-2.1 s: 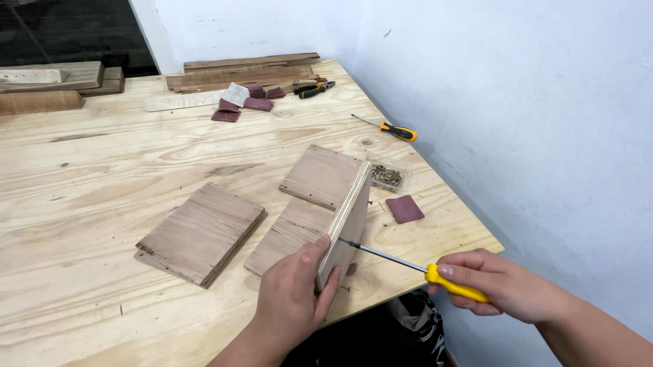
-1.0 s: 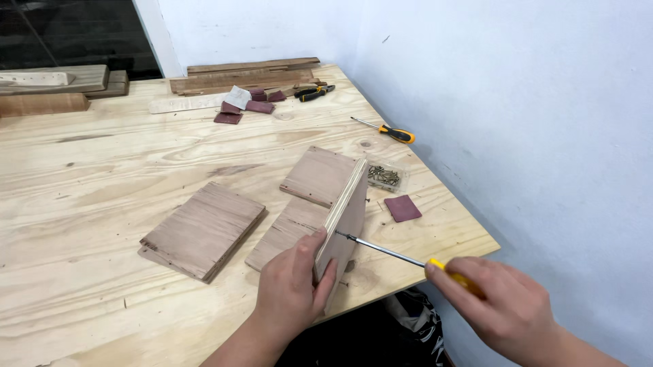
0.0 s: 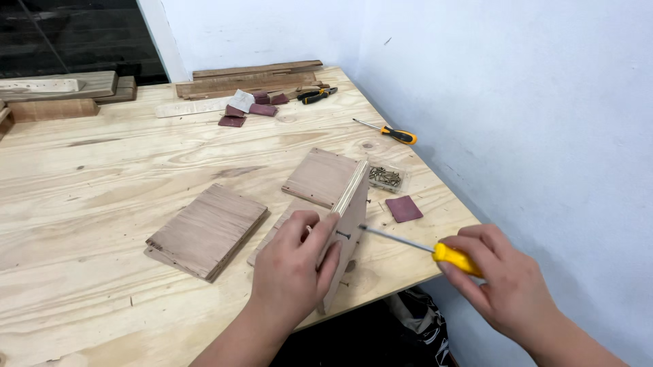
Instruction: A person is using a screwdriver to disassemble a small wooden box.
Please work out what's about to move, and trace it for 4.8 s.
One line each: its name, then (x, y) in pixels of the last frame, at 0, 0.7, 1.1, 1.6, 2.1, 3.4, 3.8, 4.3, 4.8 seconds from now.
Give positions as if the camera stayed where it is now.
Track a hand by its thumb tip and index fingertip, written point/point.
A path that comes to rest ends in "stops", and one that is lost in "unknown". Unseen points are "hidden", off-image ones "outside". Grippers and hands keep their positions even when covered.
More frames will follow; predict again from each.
yellow-handled screwdriver: (438, 252) (351, 249) (359, 227) (360, 260) (358, 266) (363, 286) (410, 164) (418, 194) (426, 266)
partly disassembled plywood box: (342, 229) (339, 226) (340, 228) (345, 229) (345, 230) (346, 229) (329, 239) (329, 240) (337, 240)
small metal screw: (344, 234) (341, 236) (340, 237) (345, 239) (346, 238) (347, 243) (397, 167) hidden hidden
small metal screw: (368, 201) (369, 204) (368, 205) (375, 207) (376, 206) (382, 206) (376, 216) stops
small metal screw: (345, 284) (343, 286) (342, 287) (344, 289) (345, 287) (347, 286) (328, 292) stops
left hand: (335, 240)/(335, 218) (337, 245)/(325, 233) (339, 246)/(324, 232) (340, 249)/(327, 236) (338, 249)/(329, 237) (328, 247)/(317, 233) (301, 242)/(290, 225) (311, 234)/(303, 219) (322, 233)/(313, 210)
right hand: (447, 265)/(449, 243) (344, 246)/(350, 239) (342, 240)/(349, 248) (348, 249)/(352, 238) (362, 251)/(354, 241) (358, 257)/(354, 260) (400, 168)/(403, 166) (413, 202)/(415, 199) (435, 272)/(424, 272)

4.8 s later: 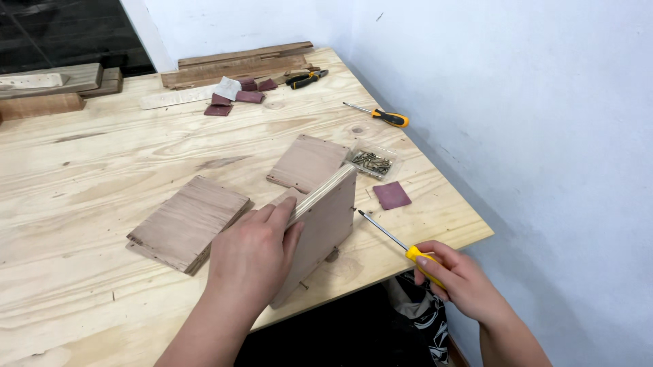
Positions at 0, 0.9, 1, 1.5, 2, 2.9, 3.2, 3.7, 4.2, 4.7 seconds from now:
partly disassembled plywood box: (314, 230) (302, 232) (302, 232) (304, 232) (305, 231) (307, 234) (306, 233) stops
left hand: (298, 224)/(290, 200) (263, 213)/(278, 198) (265, 213)/(278, 206) (285, 216)/(301, 199) (318, 214)/(345, 168) (317, 218)/(349, 176) (316, 217)/(348, 173) (316, 217)/(349, 174) (312, 217)/(348, 173) (312, 213)/(344, 170)
right hand: (421, 259)/(411, 259) (418, 255)/(408, 254) (419, 255)/(407, 255) (420, 253)/(409, 252) (419, 254)/(409, 258) (419, 258)/(406, 265) (418, 259)/(404, 266) (419, 256)/(400, 270) (415, 254)/(422, 243) (418, 242)/(406, 263)

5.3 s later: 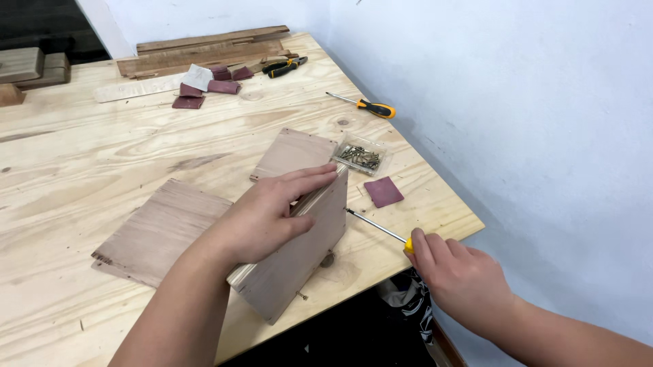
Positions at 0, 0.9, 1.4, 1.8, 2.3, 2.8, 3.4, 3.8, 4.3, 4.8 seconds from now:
yellow-handled screwdriver: (409, 245) (413, 245) (406, 237) (405, 235) (412, 237) (402, 254) (416, 243) (404, 238) (374, 257) (374, 249)
partly disassembled plywood box: (294, 242) (297, 244) (293, 242) (292, 243) (297, 244) (292, 244) (251, 227) (251, 241) (259, 238) (259, 236)
small metal screw: (347, 210) (350, 208) (343, 203) (342, 204) (346, 208) (340, 205) (246, 206) (236, 225) hidden hidden
small metal screw: hidden (338, 255) (334, 251) (332, 252) (332, 251) (331, 251) (308, 206) (299, 215) (299, 211) (299, 208)
small metal screw: (302, 296) (308, 300) (308, 297) (308, 298) (308, 301) (306, 297) (313, 248) (310, 256) (308, 250) (307, 249)
left hand: (302, 221)/(338, 173) (336, 211)/(339, 188) (325, 209)/(328, 201) (314, 201)/(312, 206) (325, 203)/(330, 204) (308, 208)/(292, 200) (201, 265)/(183, 243) (207, 236)/(204, 210) (250, 208)/(233, 220) (251, 207)/(234, 220)
right hand: (412, 249)/(421, 238) (420, 239)/(409, 263) (407, 239)/(414, 255) (406, 238)/(428, 250) (417, 247)/(407, 232) (410, 272)/(403, 256) (433, 264)/(427, 250) (435, 254)/(439, 239) (395, 285)/(410, 266) (399, 273)/(412, 253)

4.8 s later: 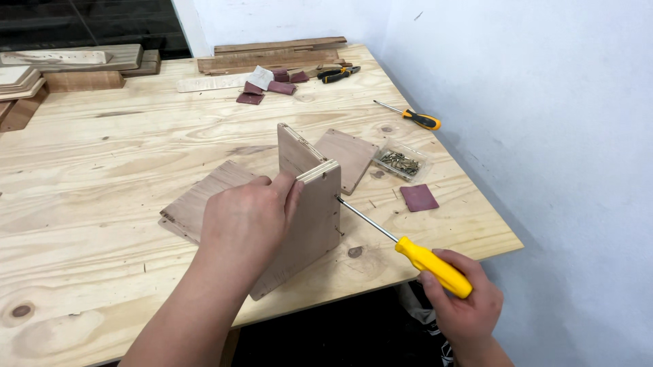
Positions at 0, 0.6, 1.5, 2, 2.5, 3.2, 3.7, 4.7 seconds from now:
yellow-handled screwdriver: (403, 245) (397, 244) (392, 238) (389, 236) (420, 290) (404, 271) (407, 269) (405, 259)
partly disassembled plywood box: (300, 214) (298, 215) (295, 214) (294, 215) (291, 220) (292, 216) (289, 207) (290, 204)
small metal screw: hidden hidden hidden hidden (286, 200) (297, 208) stops
small metal screw: (338, 197) (336, 196) (332, 193) (331, 195) (337, 193) (335, 192) (331, 188) (326, 185)
left hand: (297, 187)/(280, 197) (304, 190)/(281, 193) (304, 192)/(280, 179) (296, 191)/(278, 174) (272, 189)/(270, 179) (252, 252)/(243, 272) (252, 258)/(239, 271) (272, 250)/(254, 269)
right hand: (425, 271)/(441, 254) (421, 280)/(421, 246) (411, 271)/(413, 239) (414, 264)/(406, 243) (421, 311)/(411, 291) (412, 276)/(396, 282) (414, 269)/(396, 279) (409, 253)/(399, 279)

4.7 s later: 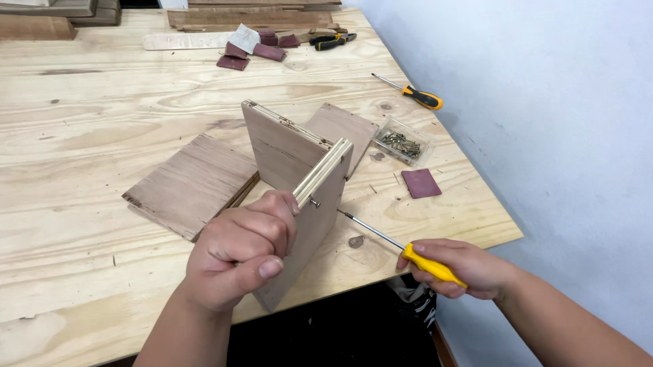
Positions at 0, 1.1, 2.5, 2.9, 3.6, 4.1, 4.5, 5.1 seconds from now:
yellow-handled screwdriver: (409, 252) (412, 239) (408, 237) (409, 233) (412, 236) (415, 243) (407, 250) (416, 252)
partly disassembled plywood box: (300, 202) (296, 198) (282, 193) (278, 190) (279, 194) (278, 197) (275, 195) (273, 199)
small metal screw: (314, 203) (311, 197) (299, 192) (299, 196) (293, 194) (292, 193) stops
small metal screw: (346, 178) (339, 173) (325, 168) (324, 168) (321, 169) stops
small metal screw: (342, 212) (341, 208) (339, 207) (337, 208) (339, 211) (344, 212) (340, 213) (318, 210)
left hand: (281, 264)/(253, 282) (280, 254)/(253, 278) (273, 250)/(239, 271) (275, 262)/(239, 280) (257, 252)/(233, 269) (253, 246)/(227, 264) (259, 255)/(226, 268) (250, 245)/(224, 263)
right hand: (414, 246)/(401, 272) (410, 228)/(403, 260) (404, 236)/(400, 261) (403, 237)/(422, 233) (414, 236)/(418, 225) (411, 246)/(396, 253) (402, 244)/(414, 272) (417, 263)/(403, 249)

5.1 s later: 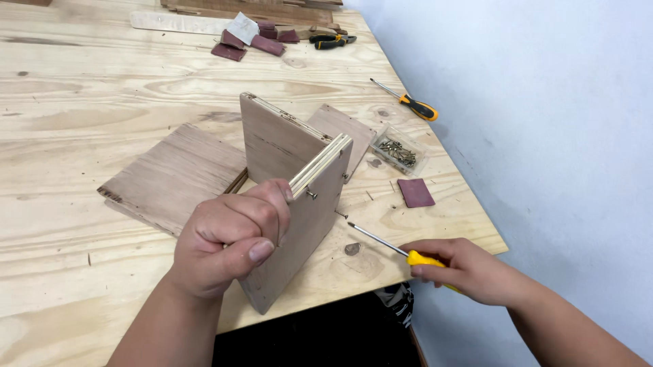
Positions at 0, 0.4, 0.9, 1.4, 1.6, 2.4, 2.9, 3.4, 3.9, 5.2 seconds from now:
yellow-handled screwdriver: (413, 258) (419, 257) (410, 259) (407, 258) (415, 245) (370, 213) (360, 230) (372, 216) (362, 236) (444, 222)
partly disassembled plywood box: (295, 200) (299, 197) (299, 197) (300, 197) (298, 197) (301, 197) (297, 195) (300, 197) (302, 196) (315, 206)
small metal screw: (311, 194) (313, 194) (314, 194) (316, 196) (315, 195) (316, 194) (313, 193) (315, 194) (317, 193) (325, 197)
small metal screw: (345, 176) (348, 173) (349, 174) (347, 174) (347, 174) (352, 174) (348, 173) (352, 176) (353, 175) (371, 182)
left hand: (272, 248)/(238, 265) (271, 246)/(241, 266) (271, 249)/(240, 267) (280, 261)/(243, 273) (279, 258)/(242, 271) (272, 249)/(247, 269) (268, 245)/(248, 266) (268, 246)/(243, 264) (271, 244)/(245, 264) (270, 244)/(256, 267)
right hand: (414, 269)/(399, 255) (425, 263)/(407, 253) (417, 260)/(399, 257) (409, 252)/(407, 282) (419, 241)/(431, 248) (349, 218)/(352, 226) (351, 220)/(352, 220) (348, 220)/(349, 229) (343, 234)/(350, 220) (425, 229)/(427, 226)

